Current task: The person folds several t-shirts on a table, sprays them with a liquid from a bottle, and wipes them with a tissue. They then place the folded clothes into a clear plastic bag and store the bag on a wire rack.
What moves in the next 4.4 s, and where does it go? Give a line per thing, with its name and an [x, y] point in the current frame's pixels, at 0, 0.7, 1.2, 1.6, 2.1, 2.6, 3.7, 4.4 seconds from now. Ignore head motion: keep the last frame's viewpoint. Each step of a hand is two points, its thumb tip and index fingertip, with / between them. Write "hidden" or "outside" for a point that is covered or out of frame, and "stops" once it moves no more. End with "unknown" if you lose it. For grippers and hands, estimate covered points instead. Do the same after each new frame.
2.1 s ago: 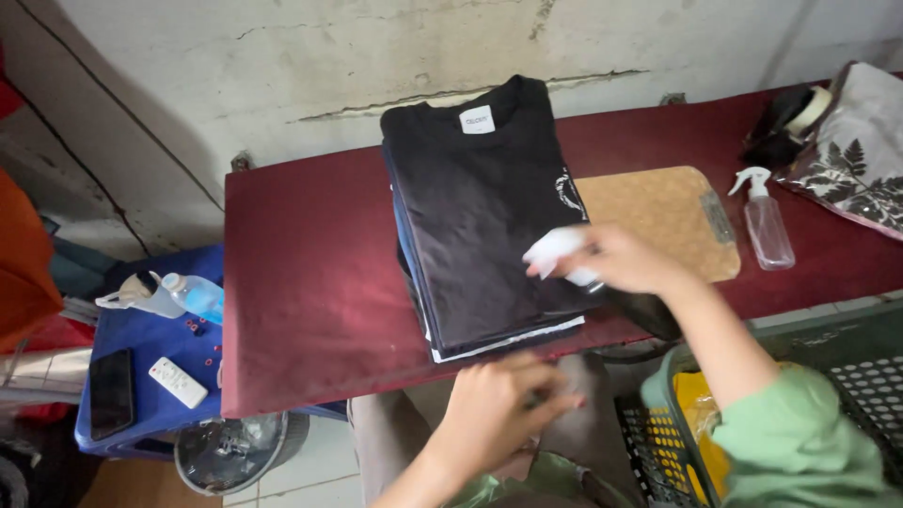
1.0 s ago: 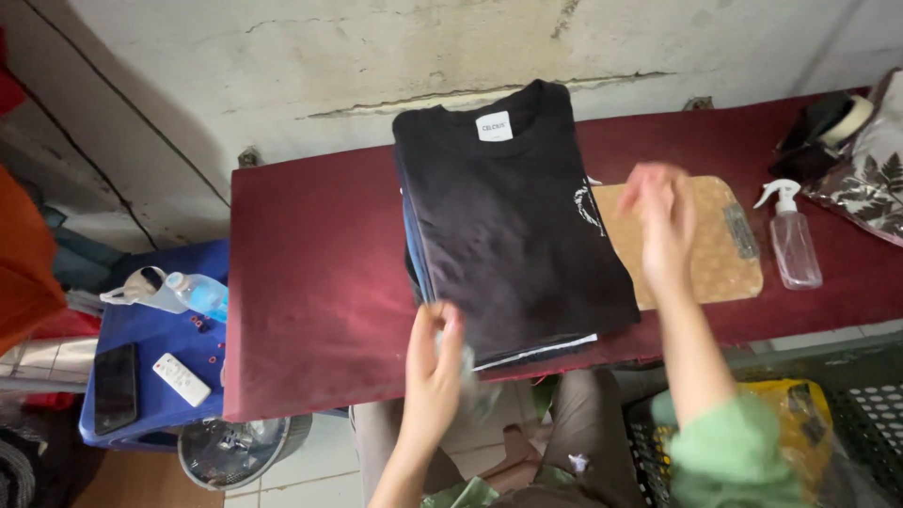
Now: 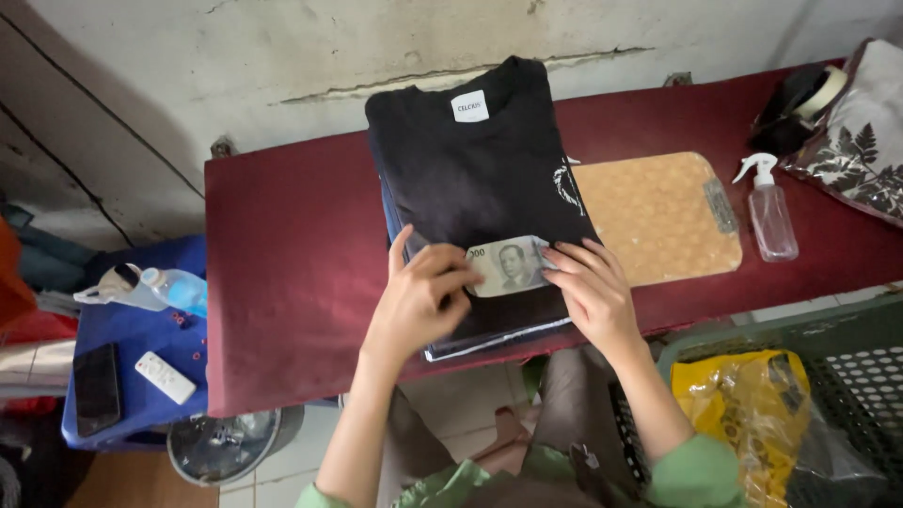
crumpled banknote: [508, 265] [519, 259] [527, 251] [524, 243] [524, 243] [524, 243] [416, 348] [420, 333]
clear plastic bag: [783, 437] [783, 437] [783, 437] [783, 437] [797, 413] outside [663, 256] [665, 224]
left hand: [462, 296]/[476, 286] [514, 296]/[517, 239] [533, 288]/[508, 227] [542, 291]/[499, 221] [483, 306]/[455, 260] [503, 304]/[479, 258] [438, 388]/[433, 352] [451, 374]/[440, 343]
right hand: [560, 282]/[551, 278] [485, 304]/[501, 242] [550, 258]/[576, 216] [788, 377]/[791, 367] [713, 464]/[720, 470] outside [706, 283]/[694, 265] [767, 162]/[691, 150]

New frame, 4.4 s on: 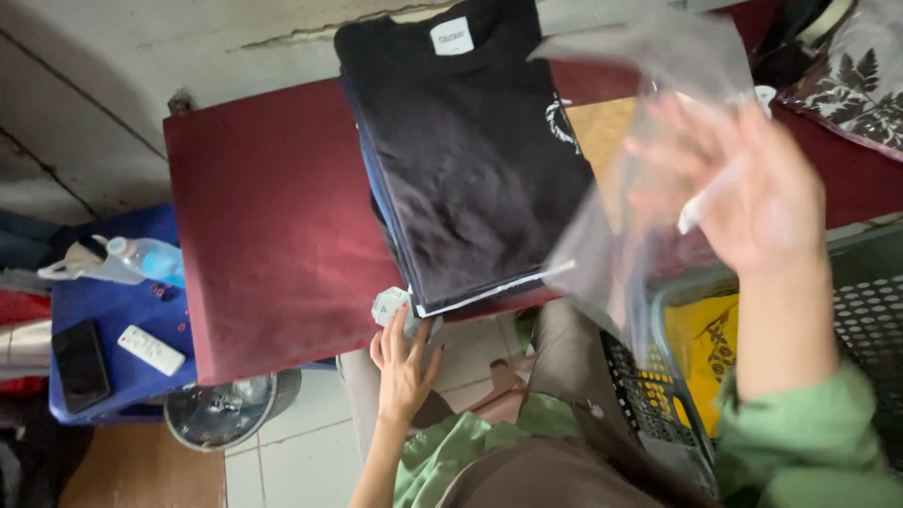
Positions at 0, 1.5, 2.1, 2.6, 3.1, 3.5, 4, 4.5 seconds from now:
crumpled banknote: [402, 313] hidden [385, 357] stops
clear plastic bag: [649, 183] [465, 206] [422, 212] [489, 296] [519, 171] [533, 113] [593, 189] [560, 154]
left hand: [437, 351]/[424, 322] [401, 295]/[393, 277] [462, 329]/[473, 304] [493, 405]/[473, 384] [419, 244]/[307, 203] [357, 133]/[366, 143] [450, 190]/[423, 187] [504, 186]/[444, 29]
right hand: [759, 106]/[675, 99] [545, 309]/[523, 251] [521, 304]/[503, 279] [698, 384]/[673, 364] unknown

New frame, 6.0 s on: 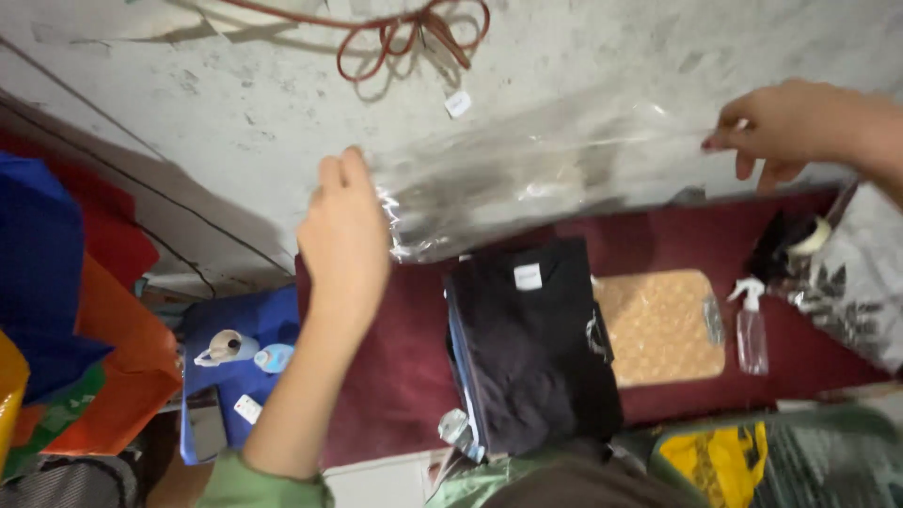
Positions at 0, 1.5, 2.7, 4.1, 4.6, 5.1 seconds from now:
clear plastic bag: [536, 176] [489, 267] [491, 284] [482, 248] [477, 246] [474, 248]
stack of folded t-shirts: [533, 350] [530, 380] [535, 386] [520, 311] stops
left hand: [367, 199]/[360, 159] [439, 296]/[452, 304] [435, 327]/[435, 342] [436, 298]/[437, 287] [437, 289]/[438, 274] [453, 317]/[449, 301]
right hand: [695, 154]/[721, 146] [597, 294]/[603, 314] [595, 301]/[591, 297] [590, 279]/[585, 272] [465, 324]/[459, 285] [470, 314]/[465, 290]

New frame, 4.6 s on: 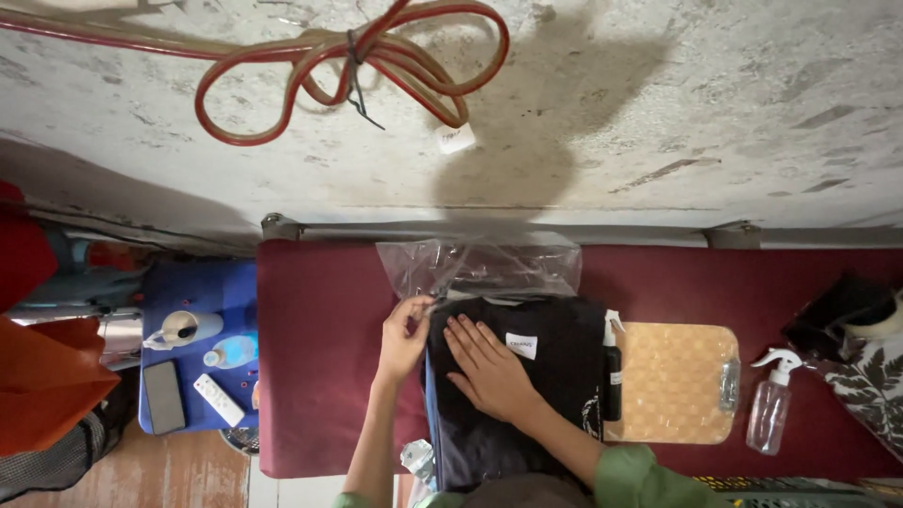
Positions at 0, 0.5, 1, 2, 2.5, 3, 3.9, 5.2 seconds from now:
clear plastic bag: [480, 268] [475, 277] [471, 286] [514, 296] [514, 298] [510, 296] [498, 289] [507, 311]
stack of folded t-shirts: [516, 395] [516, 395] [516, 395] [516, 395] [516, 395] [516, 395] [505, 372] [513, 380]
left hand: [425, 314]/[428, 298] [437, 359]/[435, 344] [448, 358]/[453, 341] [576, 387]/[575, 339] [448, 369]/[429, 350] [424, 363]/[419, 338] [423, 369]/[416, 336] [460, 377]/[439, 332]
right hand: [450, 375]/[449, 328] [458, 356]/[457, 328] [559, 288]/[574, 277] [600, 385]/[604, 368] [598, 359]/[598, 339] [598, 346]/[591, 336] [590, 362]/[576, 358] [582, 352]/[568, 345]

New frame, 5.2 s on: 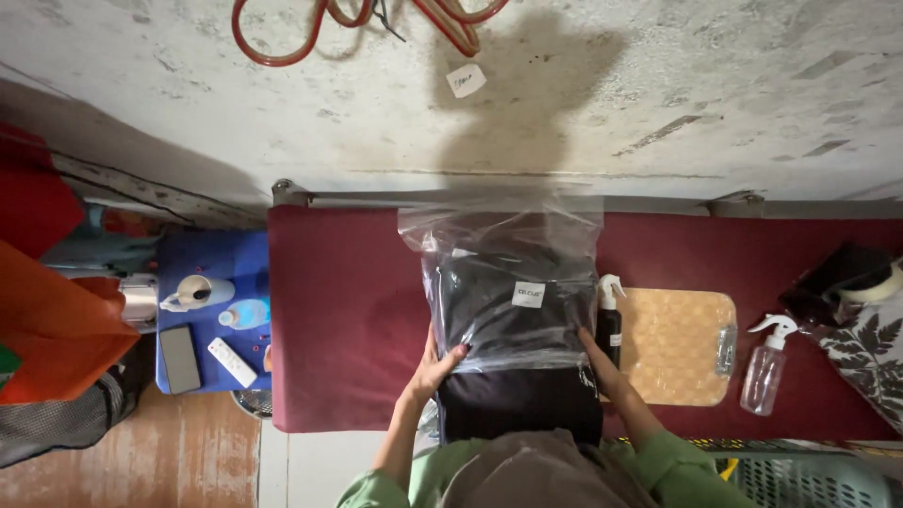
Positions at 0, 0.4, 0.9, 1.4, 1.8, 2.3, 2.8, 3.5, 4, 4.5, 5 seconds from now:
clear plastic bag: [508, 285] [509, 278] [516, 226] [518, 288] [512, 383] [520, 437] [543, 456] [483, 450] [480, 393] [503, 386] [490, 442]
left hand: [463, 346]/[441, 306] [403, 251]/[424, 243] [380, 158]/[384, 150] [249, 153]/[275, 132] [345, 285]/[335, 253] [401, 387]/[385, 366] [426, 452]/[424, 430] [321, 413]/[333, 388] [347, 313]/[312, 285] [415, 431]/[393, 390] [394, 492]/[416, 450]
right hand: [582, 325]/[568, 321] [607, 257]/[570, 256] [663, 175]/[662, 182] [872, 213]/[880, 208] [735, 346]/[736, 341] [639, 389]/[659, 352] [643, 389]/[642, 368] [568, 386]/[607, 339] [518, 367]/[535, 325] [544, 331]/[564, 290] [554, 397]/[581, 376]

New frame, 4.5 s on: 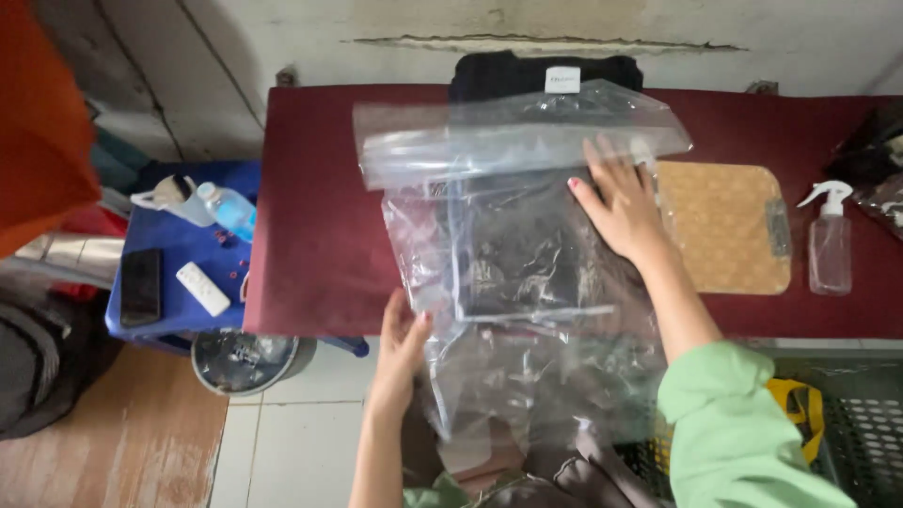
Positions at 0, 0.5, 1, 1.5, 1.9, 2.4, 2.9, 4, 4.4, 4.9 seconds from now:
clear plastic bag: [529, 261] [518, 320] [535, 386] [473, 401] [461, 354] [422, 342] [412, 320] [288, 439] [261, 464] [245, 419]
left hand: [426, 319]/[399, 292] [402, 387]/[428, 352] [439, 423]/[452, 404] [399, 406]/[424, 383] [313, 363]/[312, 346] [256, 355]/[261, 333] [184, 366]/[190, 350] [217, 456]/[209, 424] outside/[156, 498] outside
right hand: [572, 185]/[589, 140] [590, 260]/[621, 219] [630, 365]/[662, 343] [516, 337]/[530, 278] [610, 264]/[600, 260] [589, 257]/[590, 251] [597, 199]/[593, 196] [325, 433]/[323, 328] [319, 465]/[296, 386] [288, 364]/[259, 340]

